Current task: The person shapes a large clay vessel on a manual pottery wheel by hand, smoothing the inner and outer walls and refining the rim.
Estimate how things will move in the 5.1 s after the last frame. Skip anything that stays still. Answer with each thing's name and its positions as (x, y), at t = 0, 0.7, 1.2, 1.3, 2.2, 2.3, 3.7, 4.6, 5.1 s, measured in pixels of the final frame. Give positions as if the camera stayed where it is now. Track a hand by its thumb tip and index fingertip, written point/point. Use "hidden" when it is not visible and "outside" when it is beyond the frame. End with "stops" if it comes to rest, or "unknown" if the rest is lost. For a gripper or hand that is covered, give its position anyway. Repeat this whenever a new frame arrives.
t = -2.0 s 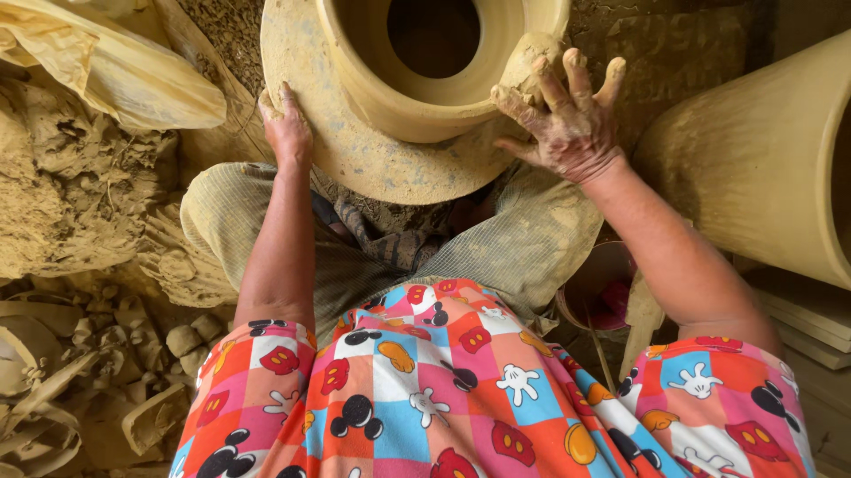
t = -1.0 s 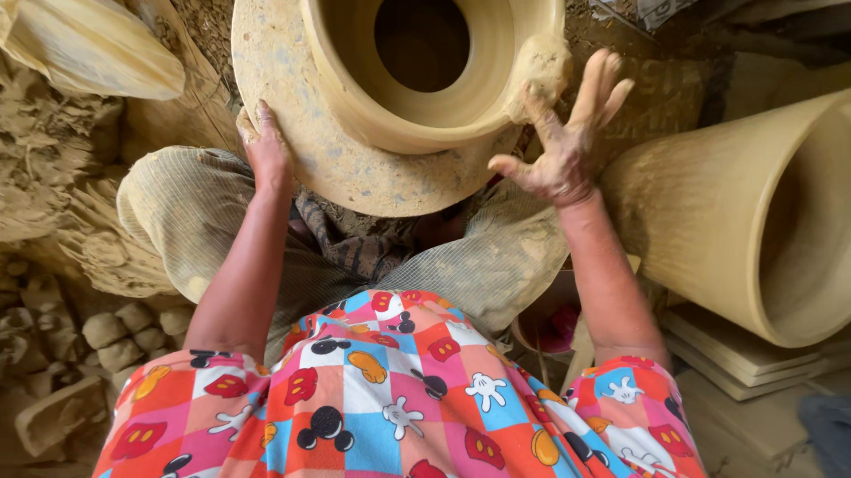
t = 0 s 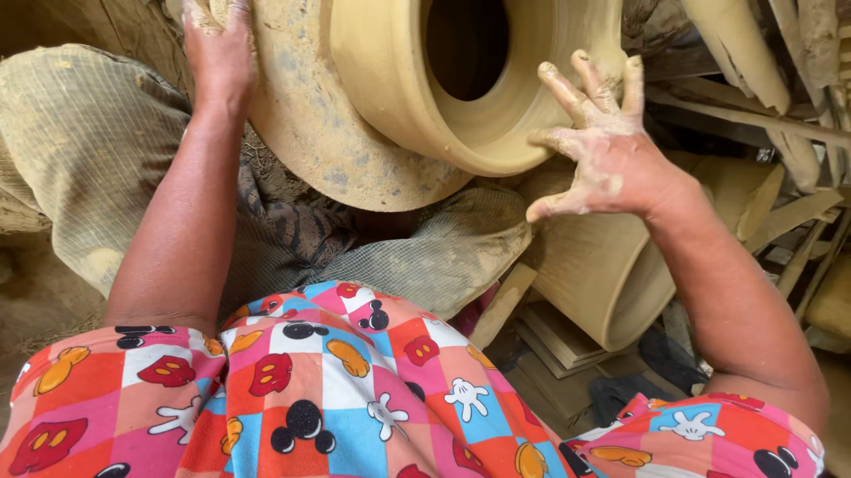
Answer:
wide-rimmed clay vessel: (472, 64) (479, 72) (471, 75) (472, 75) (440, 20) (440, 28) (408, 34) (388, 25) (390, 11)
round pottery wheel: (392, 86) (401, 92) (388, 87) (386, 84) (357, 40) (355, 47) (354, 52) (341, 48) (351, 39)
left hand: (242, 1)/outside (249, 6)/(247, 13) outside outside outside outside outside outside outside
right hand: (538, 209)/(547, 127) (562, 203)/(557, 134) (544, 207)/(551, 128) (540, 200)/(556, 120) (509, 223)/(574, 129) (530, 212)/(593, 112) (456, 223)/(508, 133) (471, 209)/(525, 123) (538, 150)/(594, 113)

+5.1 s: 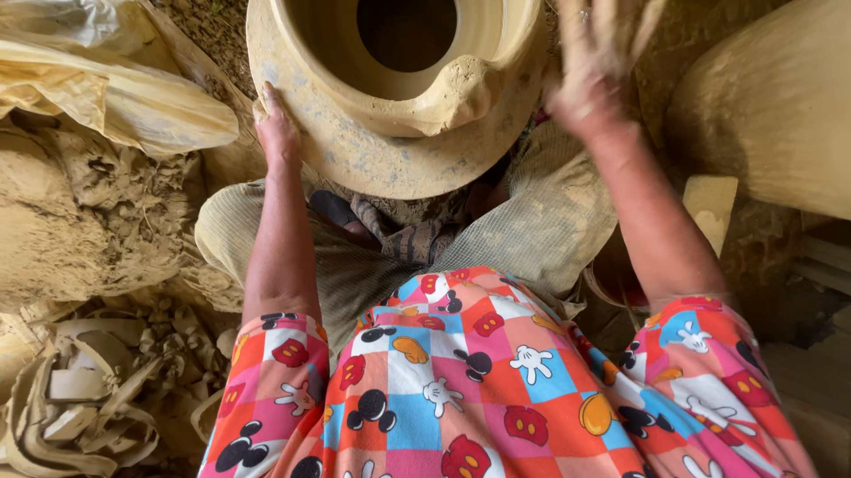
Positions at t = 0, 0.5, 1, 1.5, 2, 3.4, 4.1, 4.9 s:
wide-rimmed clay vessel: (406, 42) (404, 33) (425, 10) outside (423, 7) (410, 12) (412, 21) (410, 30)
left hand: (268, 92)/(276, 98) (276, 118)/(252, 127) (437, 143)/(420, 8) (451, 150)/(428, 23) (452, 137)/(415, 20) (443, 144)/(404, 26) (446, 146)/(405, 28) (438, 141)/(396, 26)
right hand: (544, 73)/outside (645, 98)/outside (664, 10)/outside (688, 44)/outside (657, 8)/outside (643, 5)/outside outside (611, 11)/outside

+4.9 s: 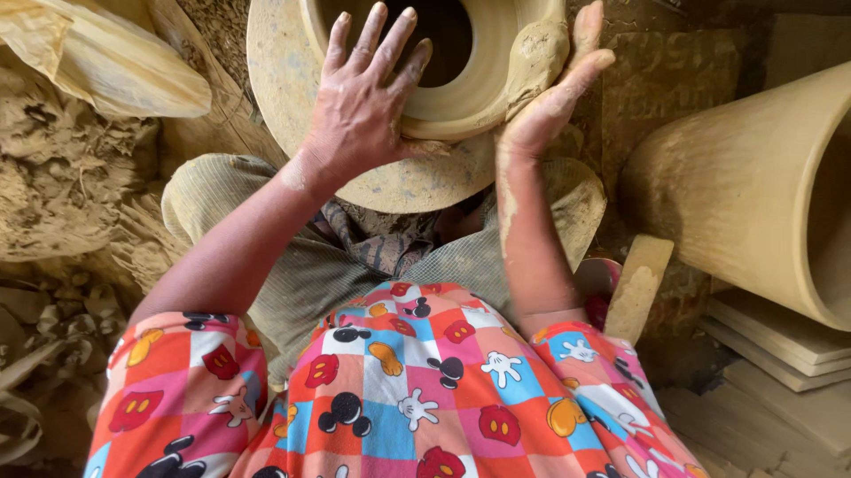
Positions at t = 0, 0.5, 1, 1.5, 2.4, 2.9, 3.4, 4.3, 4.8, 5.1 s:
wide-rimmed clay vessel: (432, 46) (424, 45) (412, 42) (420, 60) (428, 78) (435, 86) (419, 64) (433, 57) (432, 61) (436, 55)
round pottery wheel: (391, 93) (391, 93) (391, 93) (390, 108) (412, 119) (415, 126) (410, 114) (402, 94) (403, 98) (397, 91)
left hand: (437, 156)/(420, 40) (408, 157)/(403, 43) (391, 169)/(391, 45) (266, 84)/(223, 86) (280, 82)/(267, 84) (273, 74)/(271, 77) unknown
right hand: (615, 77)/(594, 11) (460, 136)/(579, 7) (456, 115)/outside (461, 104)/(507, 5) (464, 96)/(497, 63) (473, 104)/(494, 89) (426, 179)/(407, 95) (424, 102)/(410, 93) (424, 115)/(460, 57) (550, 56)/outside

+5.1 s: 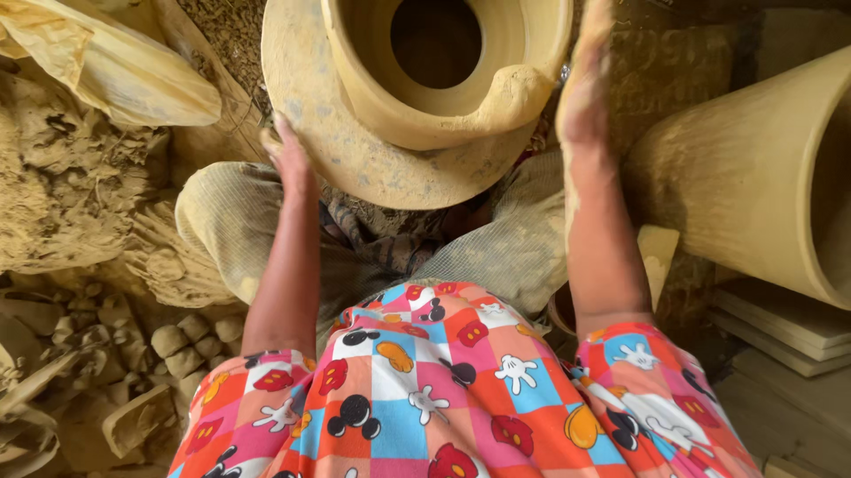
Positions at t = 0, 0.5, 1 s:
left hand: (278, 112)/(273, 124) (285, 106)/(290, 135) (290, 112)/(304, 150)
right hand: (569, 50)/outside (611, 22)/outside (594, 45)/(614, 3)

